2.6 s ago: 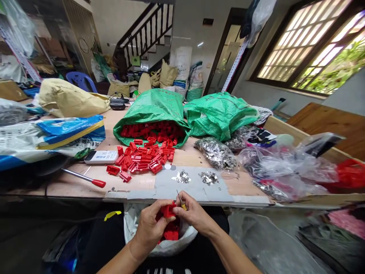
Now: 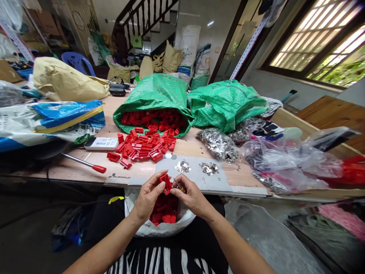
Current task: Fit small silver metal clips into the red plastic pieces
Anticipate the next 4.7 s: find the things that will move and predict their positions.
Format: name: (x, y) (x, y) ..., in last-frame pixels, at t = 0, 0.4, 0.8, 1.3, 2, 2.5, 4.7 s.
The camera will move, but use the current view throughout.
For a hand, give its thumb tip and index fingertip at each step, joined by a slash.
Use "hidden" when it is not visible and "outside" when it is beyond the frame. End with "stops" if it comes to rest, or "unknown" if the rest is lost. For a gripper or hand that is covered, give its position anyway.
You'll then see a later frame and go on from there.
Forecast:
left hand: (164, 183)/(166, 170) (169, 186)/(168, 176) (166, 184)/(167, 174) (166, 184)/(170, 174) (167, 185)/(168, 176) (163, 178)/(161, 181) (163, 206)/(166, 191)
right hand: (171, 189)/(175, 188) (171, 187)/(172, 182) (176, 186)/(172, 183) (175, 186)/(171, 185) (173, 186)/(170, 185) (176, 190)/(170, 176) (156, 155)/(156, 154)

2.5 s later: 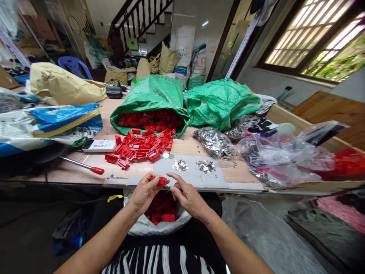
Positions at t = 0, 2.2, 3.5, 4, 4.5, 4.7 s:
red plastic piece: hidden (152, 159) (158, 185) (159, 186) (158, 187) (156, 183)
left hand: (160, 177)/(158, 180) (159, 203)/(162, 189) (157, 187)/(156, 176) (159, 187)/(157, 176) (159, 187)/(157, 175) (156, 184)/(155, 172)
right hand: (173, 188)/(167, 175) (153, 155)/(154, 154) (178, 163)/(178, 163) (184, 165)/(182, 165) (176, 166)/(174, 166) (175, 167)/(175, 166)

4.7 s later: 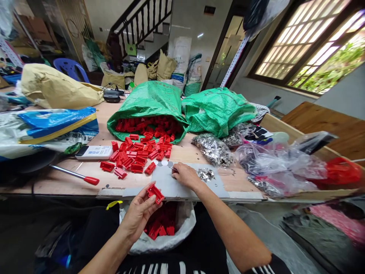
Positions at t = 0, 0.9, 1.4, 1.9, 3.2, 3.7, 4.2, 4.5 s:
red plastic piece: (155, 194) (157, 195) (158, 199) (156, 196) (159, 195) (158, 194) (160, 195) (163, 199)
left hand: (155, 196)/(153, 182) (154, 191)/(154, 188) (155, 193)/(157, 192) (153, 194)/(158, 193) (163, 200)/(159, 190) (163, 198)/(160, 186) (162, 197)/(161, 182) (165, 202)/(165, 186)
right hand: (174, 175)/(173, 175) (168, 178)/(166, 177) (162, 188)/(159, 188) (165, 192)/(160, 190) (196, 170)/(195, 171) (189, 182)/(188, 182) (169, 203)/(164, 202) (170, 207)/(167, 208)

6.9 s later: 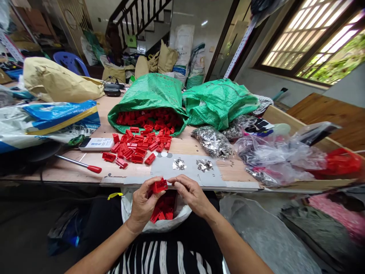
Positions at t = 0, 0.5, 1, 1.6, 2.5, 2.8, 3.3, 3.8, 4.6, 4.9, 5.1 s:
red plastic piece: (160, 186) (158, 178) (159, 177) (159, 177) (158, 178) (159, 179) (158, 180) (154, 185) (158, 190) (160, 191) (158, 197)
left hand: (162, 191)/(160, 179) (160, 182)/(164, 173) (160, 182)/(164, 172) (161, 182)/(164, 174) (159, 183)/(164, 176) (159, 184)/(164, 176) (161, 185)/(164, 177) (150, 180)/(154, 178) (155, 184)/(157, 184) (157, 186)/(157, 189) (159, 191)/(156, 193)
right hand: (175, 183)/(167, 182) (172, 184)/(168, 182) (170, 183)/(165, 183) (169, 183)/(165, 185) (169, 184)/(167, 185) (167, 183)/(165, 185) (166, 183)/(163, 182) (162, 191)/(156, 178) (160, 193)/(160, 187) (162, 196)/(161, 189) (163, 192)/(162, 181)

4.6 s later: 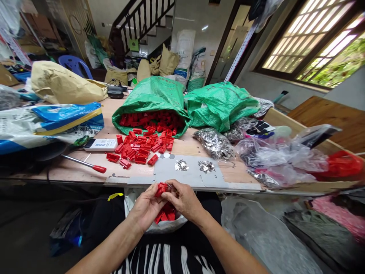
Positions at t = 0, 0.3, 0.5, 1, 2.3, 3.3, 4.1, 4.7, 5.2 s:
red plastic piece: (153, 160) (153, 160) (153, 160) (153, 160) (163, 194) (162, 195) (161, 197) hidden hidden
left hand: (158, 184)/(160, 184) (161, 186)/(161, 189) (162, 191)/(159, 193) (161, 194)/(159, 193) (164, 194)/(165, 184) (162, 195)/(163, 186) (162, 196)/(160, 186) unknown
right hand: (164, 193)/(163, 187) (165, 196)/(164, 189) (167, 192)/(165, 181) (152, 166)/(154, 152) (207, 172)/(208, 172) (207, 168)/(205, 167) (201, 163)/(201, 163) (239, 157)/(236, 159) (309, 171)/(311, 172)

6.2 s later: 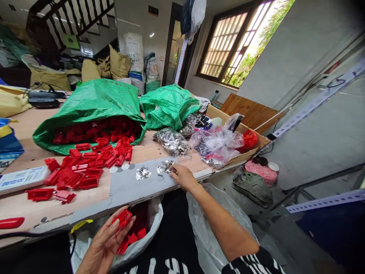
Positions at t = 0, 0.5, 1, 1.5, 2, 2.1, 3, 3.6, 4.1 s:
red plastic piece: (122, 219) (125, 216) (117, 211) (114, 206) (115, 209) (117, 210) (118, 216) (116, 214) (119, 218)
small yellow-handled screwdriver: hidden hidden hidden (161, 176) (135, 190) (131, 191) (130, 203) (133, 194) (131, 198)
small silver metal clip: hidden hidden hidden (154, 176) (121, 197) (119, 196) (123, 205) hidden hidden
left hand: (121, 219)/(124, 206) (118, 216)/(126, 206) (118, 210)/(120, 201) (122, 209)/(118, 198) (113, 207)/(113, 201) (112, 206)/(115, 203) (115, 210)/(119, 208) (113, 208)/(116, 204) (117, 207)/(121, 208)
right hand: (172, 173)/(170, 172) (162, 174)/(162, 176) (163, 176)/(161, 176) (155, 177)/(155, 178) (126, 195)/(126, 196) (124, 196)/(123, 197) (126, 206)/(122, 209) (123, 202)/(128, 202) (122, 209)/(130, 204)

